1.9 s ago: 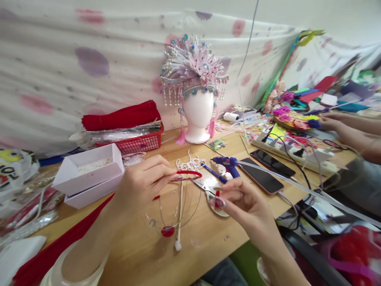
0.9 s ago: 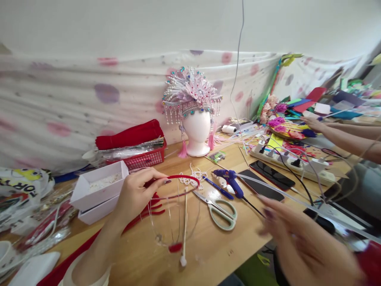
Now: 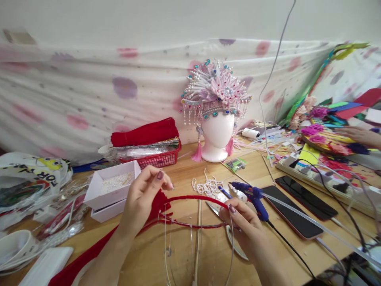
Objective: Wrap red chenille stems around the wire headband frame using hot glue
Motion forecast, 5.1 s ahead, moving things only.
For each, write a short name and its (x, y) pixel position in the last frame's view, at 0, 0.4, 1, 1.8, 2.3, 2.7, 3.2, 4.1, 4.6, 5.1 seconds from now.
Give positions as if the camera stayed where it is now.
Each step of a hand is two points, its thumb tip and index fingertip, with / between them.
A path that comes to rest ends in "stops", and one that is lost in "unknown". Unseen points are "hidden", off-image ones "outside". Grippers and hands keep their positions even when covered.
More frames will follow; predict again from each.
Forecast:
red-rimmed wire headband frame: (195, 230) (194, 233) (198, 217) (209, 234) (209, 247) (202, 257) (176, 280) (183, 273) (204, 277) (191, 282)
thin wooden stick with white tip: (198, 242) (198, 242) (198, 242) (198, 242) (198, 242) (198, 242) (193, 239) (210, 177) stops
left hand: (167, 174)/(169, 188) (187, 198)/(193, 191) (175, 177)/(177, 175) (187, 182)/(187, 183) (203, 202)/(201, 197) (182, 226)/(185, 223) (150, 254)/(154, 233) outside/(148, 231) outside/(172, 226) outside/(163, 230)
right hand: (231, 206)/(225, 214) (228, 204)/(224, 213) (230, 191)/(226, 194) (240, 209)/(233, 195) (237, 218)/(227, 206) (219, 214)/(210, 208) (197, 229)/(190, 228) outside/(207, 219) outside/(220, 230) outside/(207, 229)

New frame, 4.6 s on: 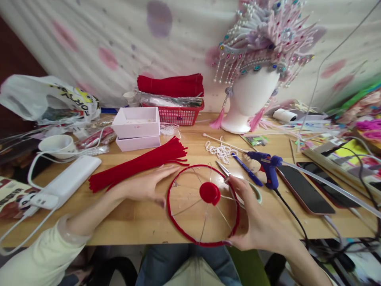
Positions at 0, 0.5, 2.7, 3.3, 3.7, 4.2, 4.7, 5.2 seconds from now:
red-rimmed wire headband frame: (204, 205) (192, 205) (168, 204) (192, 196) (190, 195) (190, 196) (197, 201) (198, 197)
left hand: (173, 203)/(182, 168) (162, 198)/(174, 168) (149, 207)/(149, 164) (158, 220)/(165, 161) (167, 214)/(177, 159) (168, 213)/(179, 164) (148, 182)/(153, 159) (190, 230)/(159, 173)
right hand: (222, 236)/(229, 178) (213, 231)/(215, 176) (204, 220)/(198, 177) (214, 235)/(212, 175) (208, 226)/(214, 167) (205, 217)/(214, 166) (222, 261)/(216, 195) (218, 225)/(206, 159)

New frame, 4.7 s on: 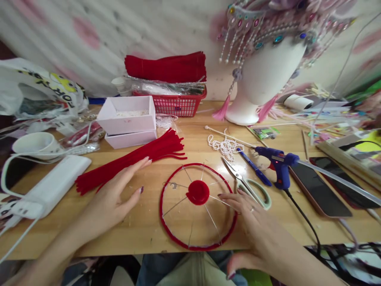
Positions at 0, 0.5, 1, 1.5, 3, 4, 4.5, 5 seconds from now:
red-rimmed wire headband frame: (198, 206) (199, 202) (197, 192) (186, 179) (195, 199) (195, 197) (194, 192) (193, 187)
left hand: (143, 186)/(147, 160) (191, 236)/(155, 177) (183, 219)/(154, 165) (169, 224)/(154, 170) (171, 214)/(169, 174) (158, 246)/(145, 177) (174, 217)/(169, 169) (165, 191)/(165, 175)
right hand: (227, 276)/(220, 201) (223, 236)/(210, 159) (220, 200)/(210, 173) (234, 186)/(236, 163) (213, 207)/(215, 172) (214, 240)/(230, 187) (206, 200)/(205, 169) (211, 194)/(208, 177)

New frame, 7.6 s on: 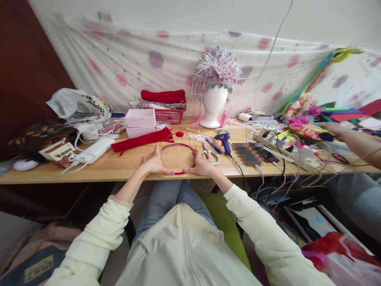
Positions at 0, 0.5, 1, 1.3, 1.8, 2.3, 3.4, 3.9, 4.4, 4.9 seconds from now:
single red chenille stem: hidden hidden hidden hidden hidden (144, 114) (195, 167) (187, 173) (184, 168) (185, 183)
left hand: (173, 171)/(163, 145) (172, 166)/(163, 147) (165, 166)/(149, 137) (160, 164)/(157, 142) (145, 144)/(143, 139) (134, 114)/(133, 108) (164, 172)/(162, 161) (169, 158)/(169, 160) (155, 147)/(153, 151) (172, 158)/(170, 161)
right hand: (188, 161)/(190, 154) (189, 160)/(190, 154) (185, 171)/(197, 143) (185, 172)/(193, 146) (185, 169)/(195, 150) (185, 167)/(195, 147) (214, 180)/(205, 180) (207, 181)/(201, 187) (212, 177)/(209, 187) (176, 165)/(176, 167)

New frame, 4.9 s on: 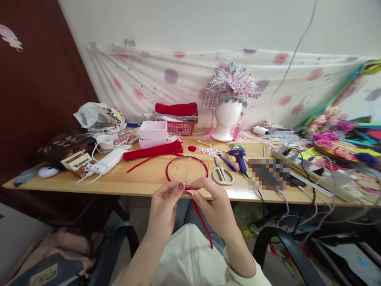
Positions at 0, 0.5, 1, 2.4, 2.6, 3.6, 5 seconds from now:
red-rimmed wire headband frame: (187, 169) (187, 169) (187, 169) (187, 169) (187, 169) (186, 159) (182, 159)
single red chenille stem: (198, 213) (187, 206) (195, 208) (181, 179) (197, 191) (208, 160) (207, 169)
left hand: (185, 183)/(182, 184) (166, 177)/(162, 177) (173, 185)/(169, 182) (153, 168)/(150, 169) (168, 169)/(163, 169) (166, 172)/(164, 166) (177, 165)/(177, 168)

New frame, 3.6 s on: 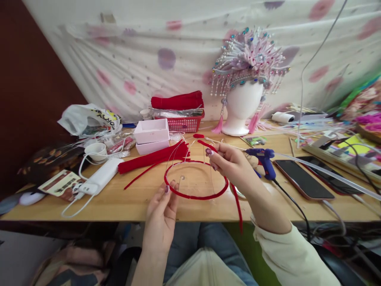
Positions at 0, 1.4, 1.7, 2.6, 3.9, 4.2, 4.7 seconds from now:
single red chenille stem: (229, 179) (229, 192) (229, 195) (228, 190) stops
left hand: (170, 190)/(167, 183) (184, 189)/(184, 190) (187, 191)/(183, 190) (189, 189)/(184, 188) (187, 196)/(185, 192) stops
right hand: (205, 150)/(208, 158) (207, 194)/(199, 199) (206, 197)/(199, 199) (202, 193)/(197, 196) (199, 194)/(196, 200) stops

